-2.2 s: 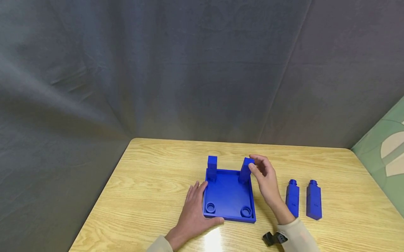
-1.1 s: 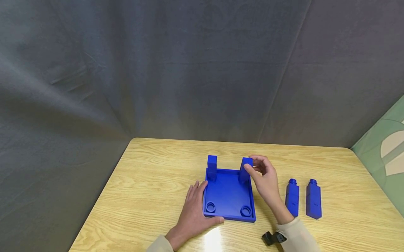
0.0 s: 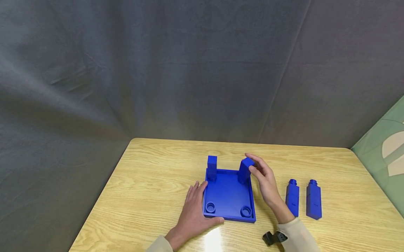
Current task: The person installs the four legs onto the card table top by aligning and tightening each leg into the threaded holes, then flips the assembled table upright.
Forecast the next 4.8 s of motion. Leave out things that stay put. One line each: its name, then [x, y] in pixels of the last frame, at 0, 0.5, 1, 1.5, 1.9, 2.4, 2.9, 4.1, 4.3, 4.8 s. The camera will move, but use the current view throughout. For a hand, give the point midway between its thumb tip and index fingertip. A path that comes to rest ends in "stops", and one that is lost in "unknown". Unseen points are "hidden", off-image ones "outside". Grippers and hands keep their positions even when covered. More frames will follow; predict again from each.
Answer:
blue table leg: [293, 198] [293, 198] [293, 198] [293, 198] [293, 198] [293, 198] [293, 198] [292, 199] [290, 198] [282, 197]
right hand: [253, 160] [253, 163] [252, 163] [254, 161] [259, 160] [276, 169] [292, 181] [290, 201] [289, 202] [286, 203]

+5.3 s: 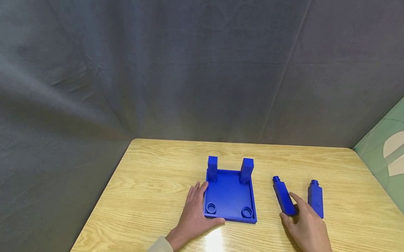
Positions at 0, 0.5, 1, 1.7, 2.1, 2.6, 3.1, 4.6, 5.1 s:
blue table leg: [284, 197] [285, 195] [287, 194] [288, 201] [279, 204] [250, 194] [232, 188] [212, 199] [212, 200]
right hand: [290, 205] [297, 201] [304, 198] [306, 197] [295, 197] [264, 186] [242, 179] [215, 194] [217, 193]

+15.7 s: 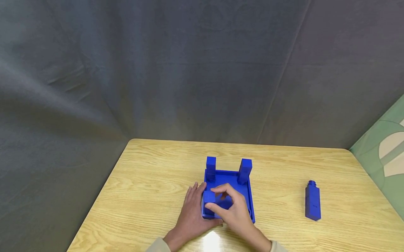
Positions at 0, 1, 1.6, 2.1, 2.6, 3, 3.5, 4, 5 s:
right hand: [213, 198] [213, 198] [212, 199] [212, 199] [215, 194] [221, 189] [243, 175] [277, 179] [312, 194]

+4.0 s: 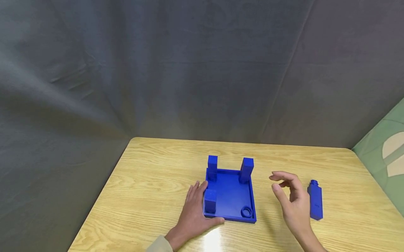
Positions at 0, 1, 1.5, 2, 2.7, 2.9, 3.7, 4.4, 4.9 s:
blue table leg: [316, 200] [316, 200] [316, 200] [314, 200] [313, 198] [313, 196] [313, 194] [310, 197] [298, 201]
right hand: [278, 179] [314, 194] [314, 196] [316, 200] [319, 199] [323, 199] [329, 197] [327, 195] [315, 193]

